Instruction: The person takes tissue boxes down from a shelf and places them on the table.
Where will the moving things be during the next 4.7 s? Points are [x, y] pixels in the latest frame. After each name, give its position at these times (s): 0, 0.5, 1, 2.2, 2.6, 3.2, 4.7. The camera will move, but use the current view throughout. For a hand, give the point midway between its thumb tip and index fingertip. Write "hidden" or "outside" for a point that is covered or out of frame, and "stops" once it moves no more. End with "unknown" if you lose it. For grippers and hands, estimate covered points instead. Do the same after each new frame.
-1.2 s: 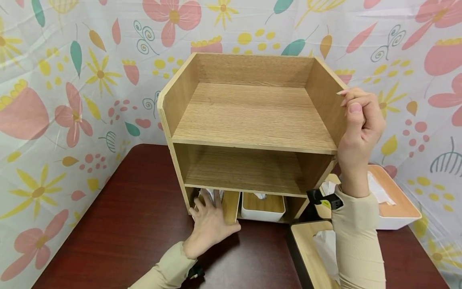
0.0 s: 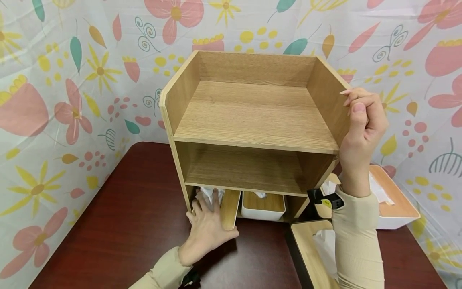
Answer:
white tissue box with bamboo lid: [216, 206] [216, 207] [215, 209] [213, 211] [212, 213] [212, 215] [211, 220]
left hand: [234, 209] [233, 210] [233, 211] [231, 215] [230, 217] [230, 220] [227, 227]

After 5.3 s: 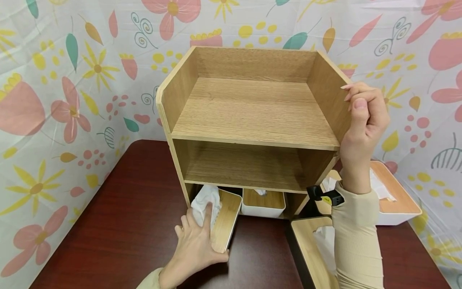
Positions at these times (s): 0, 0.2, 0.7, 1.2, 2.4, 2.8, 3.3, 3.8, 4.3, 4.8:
white tissue box with bamboo lid: [210, 221] [210, 221] [210, 220] [210, 220] [207, 226] [206, 230] [200, 235] [195, 240] [188, 243] [186, 243]
left hand: [227, 227] [226, 227] [226, 226] [227, 226] [223, 236] [221, 240] [216, 244] [210, 248] [203, 252] [201, 252]

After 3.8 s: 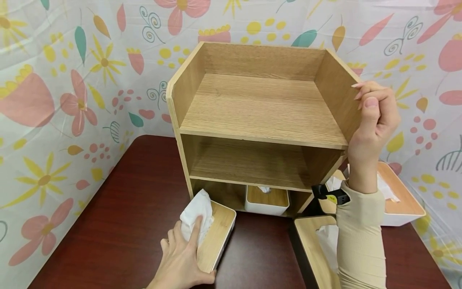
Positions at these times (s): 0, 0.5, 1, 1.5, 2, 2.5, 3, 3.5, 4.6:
white tissue box with bamboo lid: [200, 235] [193, 238] stops
left hand: [215, 244] [207, 248] [206, 248] [206, 248] [206, 248] [222, 241] [255, 224] [270, 204] [281, 191]

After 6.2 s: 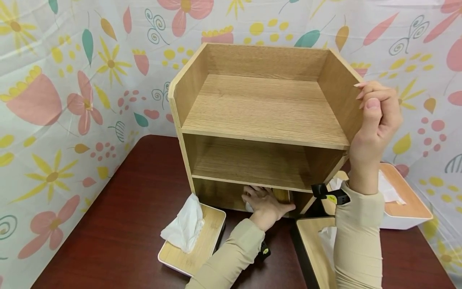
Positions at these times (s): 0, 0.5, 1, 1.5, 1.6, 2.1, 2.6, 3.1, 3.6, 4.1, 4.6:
white tissue box with bamboo lid: [269, 199] [268, 199] [267, 201] [267, 201] [267, 202] [266, 204] [265, 205] [264, 206] [264, 208] [263, 211] [262, 213]
left hand: [285, 195] [283, 196] [281, 197] [282, 198] [281, 198] [280, 201] [279, 202] [278, 204] [278, 207] [277, 210] [276, 213]

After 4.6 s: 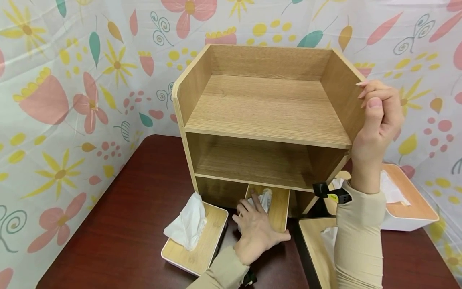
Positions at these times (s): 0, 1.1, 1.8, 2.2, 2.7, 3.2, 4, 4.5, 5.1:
white tissue box with bamboo lid: [264, 212] [261, 217] [260, 220] [259, 222] [259, 226] [258, 229] [259, 234] [260, 236] [259, 238]
left hand: [278, 213] [274, 220] [273, 225] [272, 228] [273, 231] [271, 235] [271, 240] [271, 244] [270, 247]

